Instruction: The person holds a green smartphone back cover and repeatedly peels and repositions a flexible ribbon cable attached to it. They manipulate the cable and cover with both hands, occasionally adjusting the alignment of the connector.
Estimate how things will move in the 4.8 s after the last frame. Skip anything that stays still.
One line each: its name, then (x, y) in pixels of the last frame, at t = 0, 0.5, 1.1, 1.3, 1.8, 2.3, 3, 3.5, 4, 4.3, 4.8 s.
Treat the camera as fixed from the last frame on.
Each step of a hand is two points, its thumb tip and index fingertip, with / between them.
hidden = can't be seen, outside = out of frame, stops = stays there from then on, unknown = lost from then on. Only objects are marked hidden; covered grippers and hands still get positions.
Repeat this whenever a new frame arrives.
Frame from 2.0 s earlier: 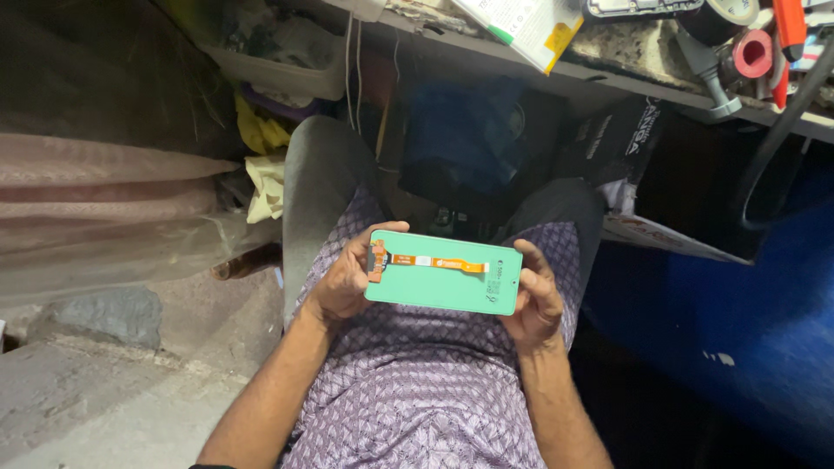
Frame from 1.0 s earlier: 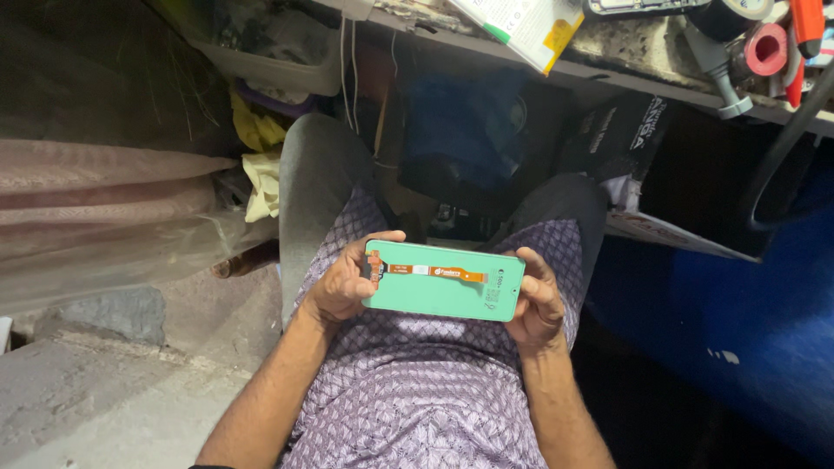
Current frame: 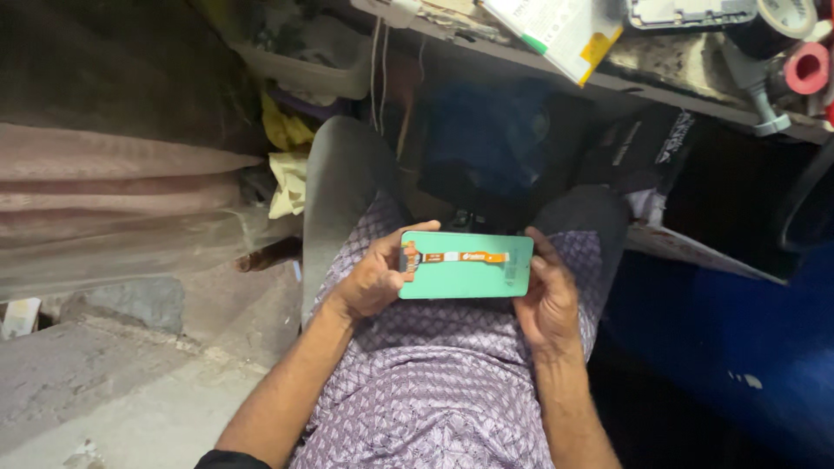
green phone panel with orange ribbon cable: (465, 264) (471, 262) (471, 262) (474, 258) (479, 251) (482, 253) (479, 254) (479, 254) (481, 249) (477, 242) (438, 250)
left hand: (413, 280)/(449, 218) (439, 287)/(457, 220) (437, 285)/(456, 220) (439, 270)/(455, 217) (433, 240)/(451, 221) (433, 240)/(450, 222) (434, 249)/(451, 225) (434, 250)/(452, 226) (431, 241)/(449, 225) (423, 229)/(441, 218) (369, 188)/(423, 194)
right hand: (532, 254)/(525, 225) (513, 244)/(506, 220) (513, 247)/(507, 224) (521, 243)/(518, 220) (538, 244)/(535, 217) (544, 247)/(543, 220) (538, 246)/(536, 222) (538, 245)/(537, 220) (543, 239)/(530, 222) (542, 235)/(513, 244) (469, 267)/(454, 265)

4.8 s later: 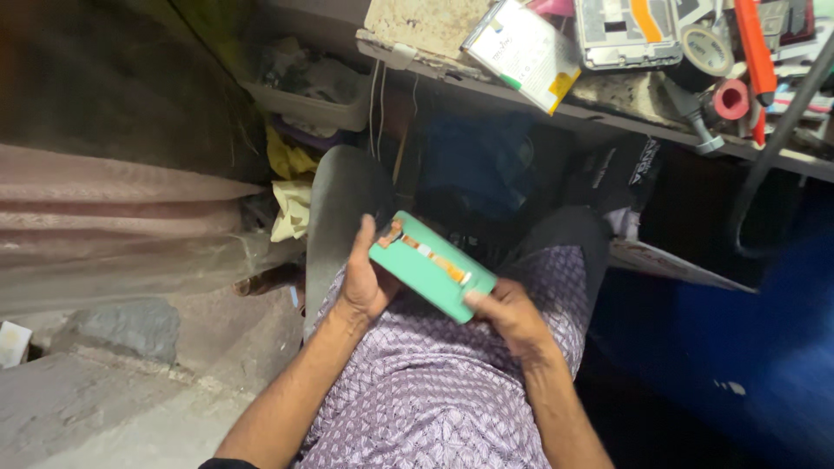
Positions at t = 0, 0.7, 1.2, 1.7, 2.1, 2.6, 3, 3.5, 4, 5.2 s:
green phone panel with orange ribbon cable: (433, 267) (615, 309) (611, 291) (554, 278) (448, 269) (457, 261) (453, 262) (459, 259) stops
left hand: (368, 210)/(418, 215) (442, 248)/(456, 245) (441, 263)/(451, 257) (406, 234)/(450, 242) (381, 221)/(440, 216) (418, 239)/(448, 223) (408, 221)/(417, 237) (422, 247)/(445, 248) (425, 258)/(447, 255) (433, 278)/(452, 256)
right hand: (462, 283)/(449, 282) (563, 293)/(549, 291) (546, 280)/(543, 300) (522, 258)/(497, 280) (494, 254)/(480, 272) (506, 247)/(486, 264) (503, 255)/(486, 268) (506, 249)/(488, 263) stops

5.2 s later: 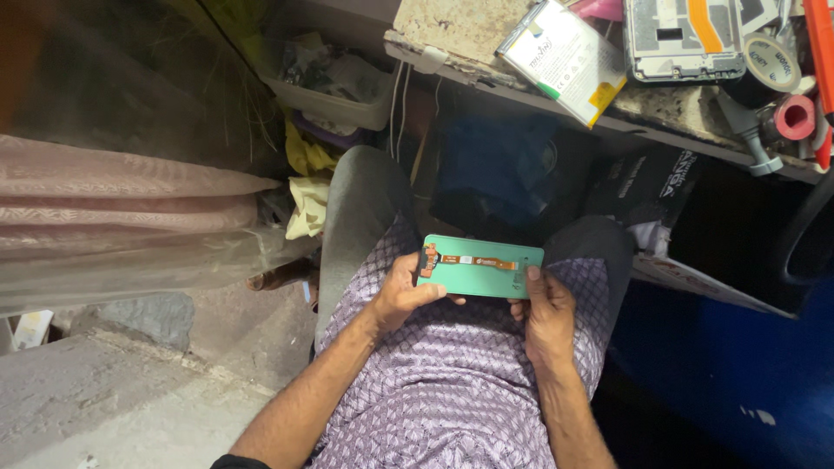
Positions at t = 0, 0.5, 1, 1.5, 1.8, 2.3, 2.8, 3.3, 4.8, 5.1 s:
green phone panel with orange ribbon cable: (481, 267) (479, 268) (451, 263) (481, 240) (471, 246) (467, 256) (472, 267) (466, 266) (470, 263) (479, 255)
left hand: (449, 286)/(469, 263) (437, 277)/(463, 256) (464, 276)/(477, 271) (448, 250)/(465, 252) (449, 268)/(470, 258) (457, 266)/(464, 252) (467, 281)/(471, 256) (461, 285)/(472, 278) (465, 284)/(477, 274) (444, 260)/(462, 271)
right hand: (531, 259)/(512, 273) (539, 267)/(512, 275) (490, 277)/(475, 271) (504, 269)/(488, 263) (493, 277)/(481, 273) (497, 271)/(478, 275) (513, 264)/(489, 267) (524, 270)/(504, 273) (528, 261)/(513, 272) (537, 257)/(521, 268)

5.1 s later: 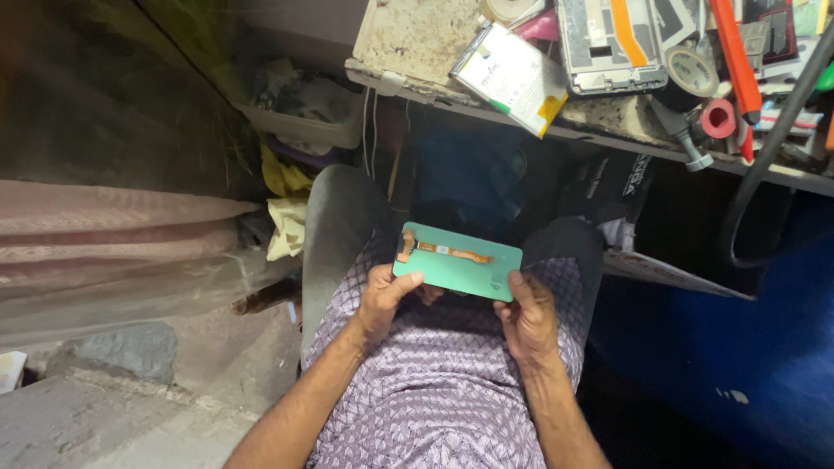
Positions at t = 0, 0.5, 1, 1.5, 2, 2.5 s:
green phone panel with orange ribbon cable: (457, 262) (465, 267) (471, 269) (470, 272) (426, 222) (449, 82)
left hand: (424, 269)/(442, 278) (439, 283)/(454, 287) (449, 290)/(462, 287) (451, 298)/(461, 290) (383, 253)/(406, 252) (401, 117)/(427, 124)
right hand: (513, 260)/(499, 272) (521, 256)/(498, 264) (513, 256)/(495, 259) (513, 260)/(496, 266) (551, 258)/(497, 248) (515, 259)/(484, 248)

